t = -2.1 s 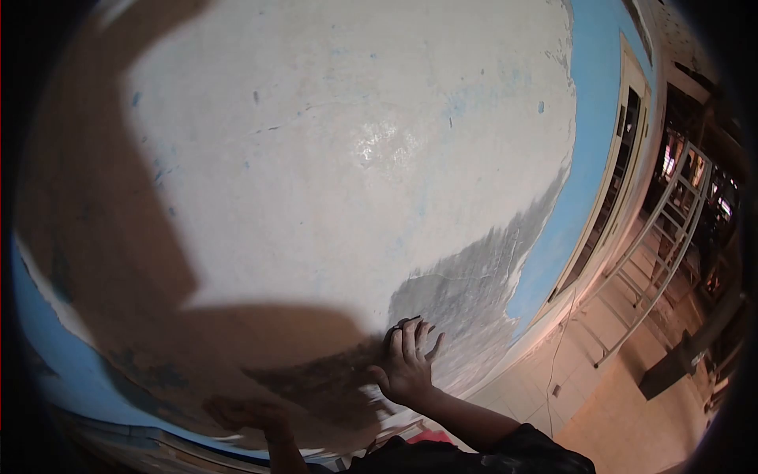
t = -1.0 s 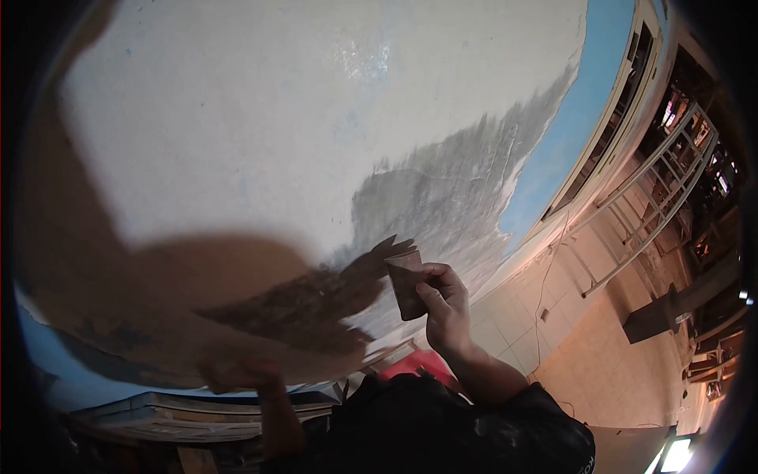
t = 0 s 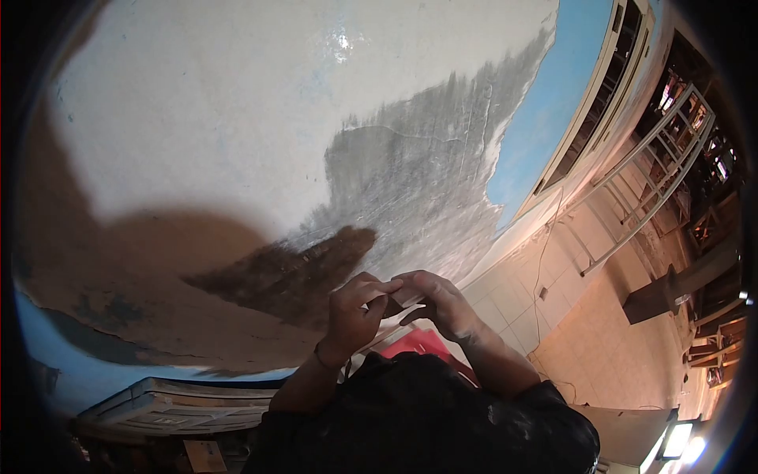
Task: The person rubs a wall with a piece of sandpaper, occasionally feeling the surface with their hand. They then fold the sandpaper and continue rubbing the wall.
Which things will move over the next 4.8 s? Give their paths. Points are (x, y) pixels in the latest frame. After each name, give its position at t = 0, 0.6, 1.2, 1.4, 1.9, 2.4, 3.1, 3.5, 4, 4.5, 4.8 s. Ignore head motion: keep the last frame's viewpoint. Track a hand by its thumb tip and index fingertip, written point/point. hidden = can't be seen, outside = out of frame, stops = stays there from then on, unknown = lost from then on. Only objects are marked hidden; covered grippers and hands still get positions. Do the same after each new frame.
brown sandpaper piece: (397, 301) (391, 291) (388, 294) (384, 297) (387, 287) (388, 291) (367, 175) (361, 163) (350, 168) (349, 177) (347, 162)
left hand: (381, 290)/(393, 282) (385, 291)/(386, 283) (378, 292)/(377, 283) stops
right hand: (419, 277)/(395, 280) (398, 295)/(399, 272) (392, 289)/(395, 287) (387, 294)/(390, 290) (390, 284)/(390, 283) (386, 280)/(383, 282) (351, 175)/(369, 170) (348, 162)/(367, 157) (337, 169)/(362, 176) (338, 177)/(361, 187) (332, 167)/(356, 179)

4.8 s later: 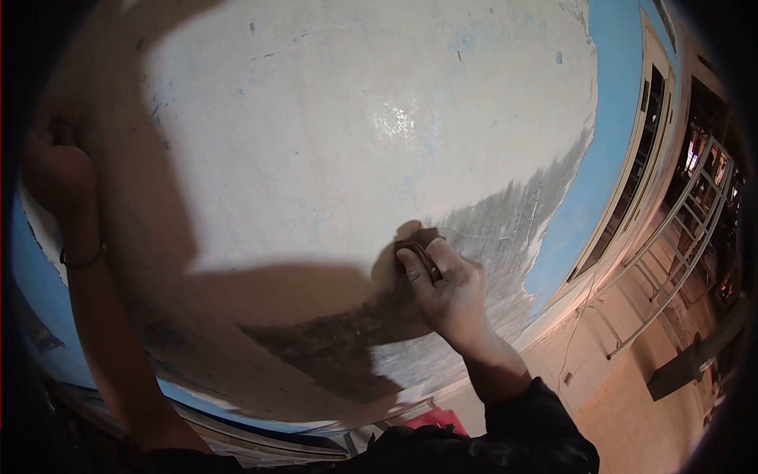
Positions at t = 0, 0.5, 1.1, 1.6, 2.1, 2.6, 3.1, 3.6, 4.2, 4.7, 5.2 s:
brown sandpaper piece: (418, 256) (417, 281) (414, 260) (409, 287) (407, 283) (406, 247) (410, 273) (408, 229) (412, 266) (422, 268) (449, 275)
right hand: (405, 258)/(424, 272) (406, 268)/(421, 277) (403, 261)/(418, 275) (400, 279)/(414, 293) (399, 277)/(414, 292) (398, 250)/(420, 267) (403, 261)/(422, 277) (406, 240)/(425, 260) (400, 255)/(420, 275) (411, 268)/(422, 268) (440, 276)/(450, 272)

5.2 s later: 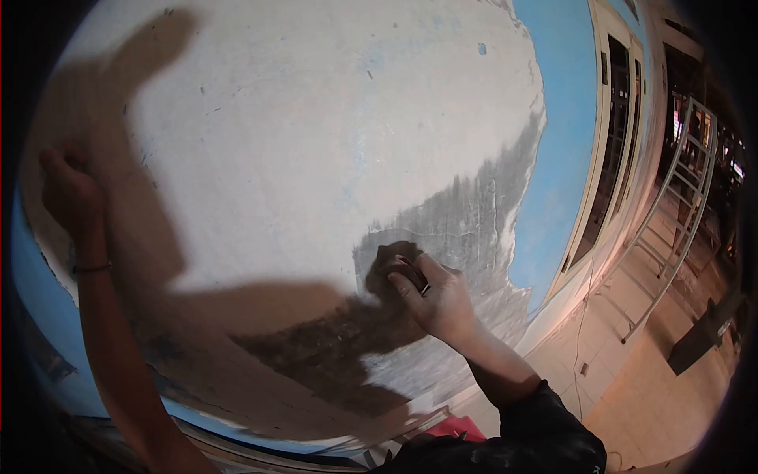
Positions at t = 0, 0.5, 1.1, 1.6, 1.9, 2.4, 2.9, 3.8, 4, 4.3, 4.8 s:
brown sandpaper piece: (407, 273) (392, 270) (431, 236) (421, 245) (420, 237) (420, 207) (418, 204) (443, 191) (381, 211) (434, 189) (389, 205)
right hand: (398, 274)/(409, 270) (391, 280)/(400, 265) (417, 237)/(433, 218) (425, 262)/(428, 237) (425, 255)/(422, 232) (428, 224)/(426, 203) (420, 222)/(417, 202) (432, 222)/(432, 200) (401, 237)/(392, 221) (427, 220)/(429, 203) (394, 240)/(389, 223)

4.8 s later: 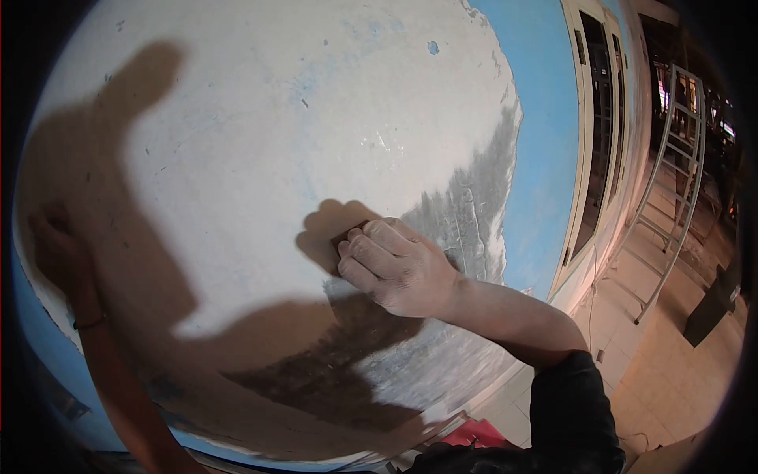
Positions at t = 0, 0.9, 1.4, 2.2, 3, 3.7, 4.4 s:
brown sandpaper piece: (349, 237) (354, 251) (452, 252) (373, 239) (378, 230) (411, 213) (410, 214)
right hand: (360, 272)/(350, 256) (382, 263)/(367, 250) (445, 249)/(454, 244) (372, 232)/(364, 240) (376, 230)/(366, 236) (405, 207)/(392, 213) (408, 206)/(398, 217)

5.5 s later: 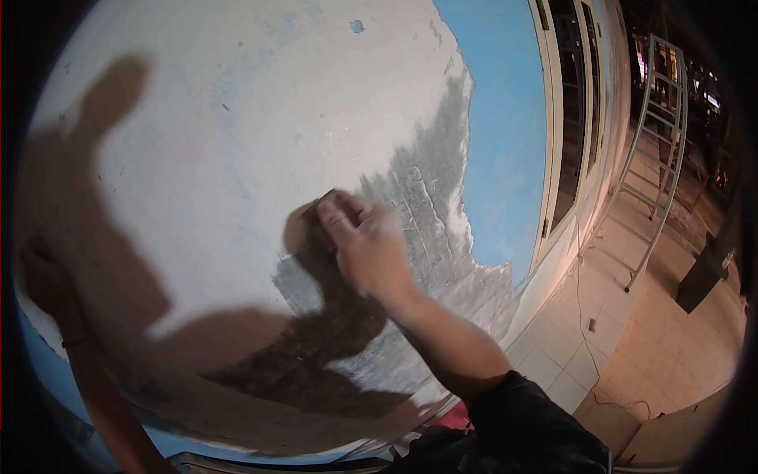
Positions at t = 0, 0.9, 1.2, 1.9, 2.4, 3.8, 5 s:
brown sandpaper piece: (326, 212) (391, 170) (344, 197) (351, 197) (384, 174) (378, 181) (365, 288)
left hand: (36, 237)/(31, 239) (38, 243)/(34, 243) (36, 244)/(33, 242) (39, 242)/(33, 243) (36, 243)/(32, 240) (43, 250)/(40, 244) (87, 313)/(105, 307)
right hand: (339, 197)/(340, 202) (383, 161)/(378, 164) (343, 185)/(340, 188) (357, 186)/(358, 185) (383, 163)/(383, 162) (386, 164)/(386, 169) (364, 281)/(367, 300)

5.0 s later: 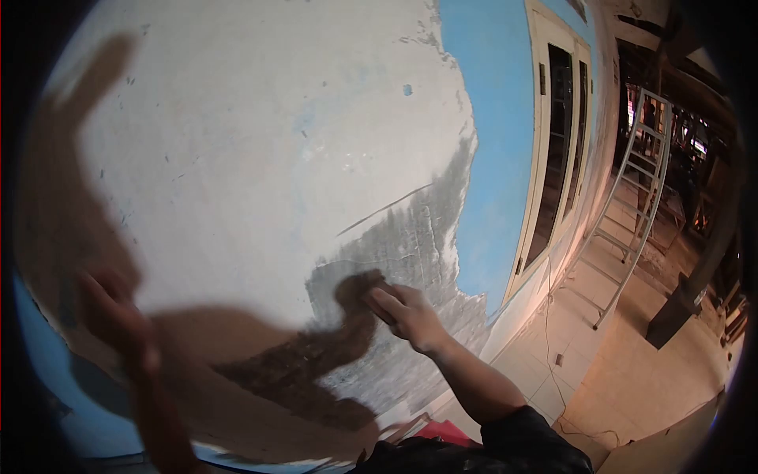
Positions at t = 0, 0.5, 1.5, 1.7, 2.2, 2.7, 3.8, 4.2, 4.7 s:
brown sandpaper piece: (379, 297) (391, 314) (311, 264) (332, 252) (319, 256) (296, 273) (297, 272) (302, 266) (330, 288)
left hand: (110, 287)/(126, 286) (339, 427)/(337, 425) (223, 409)/(176, 410) (211, 413)/(175, 409) (208, 412)/(175, 407) (206, 411)/(174, 407) (206, 414)/(175, 408) (206, 411)/(174, 408) (213, 405)/(180, 406)
right hand: (380, 291)/(378, 308) (391, 306)/(388, 319) (318, 258)/(310, 261) (330, 246)/(322, 250) (320, 256)/(314, 253) (304, 259)/(303, 264) (314, 260)/(311, 262) (308, 259)/(299, 267) (329, 291)/(327, 288)

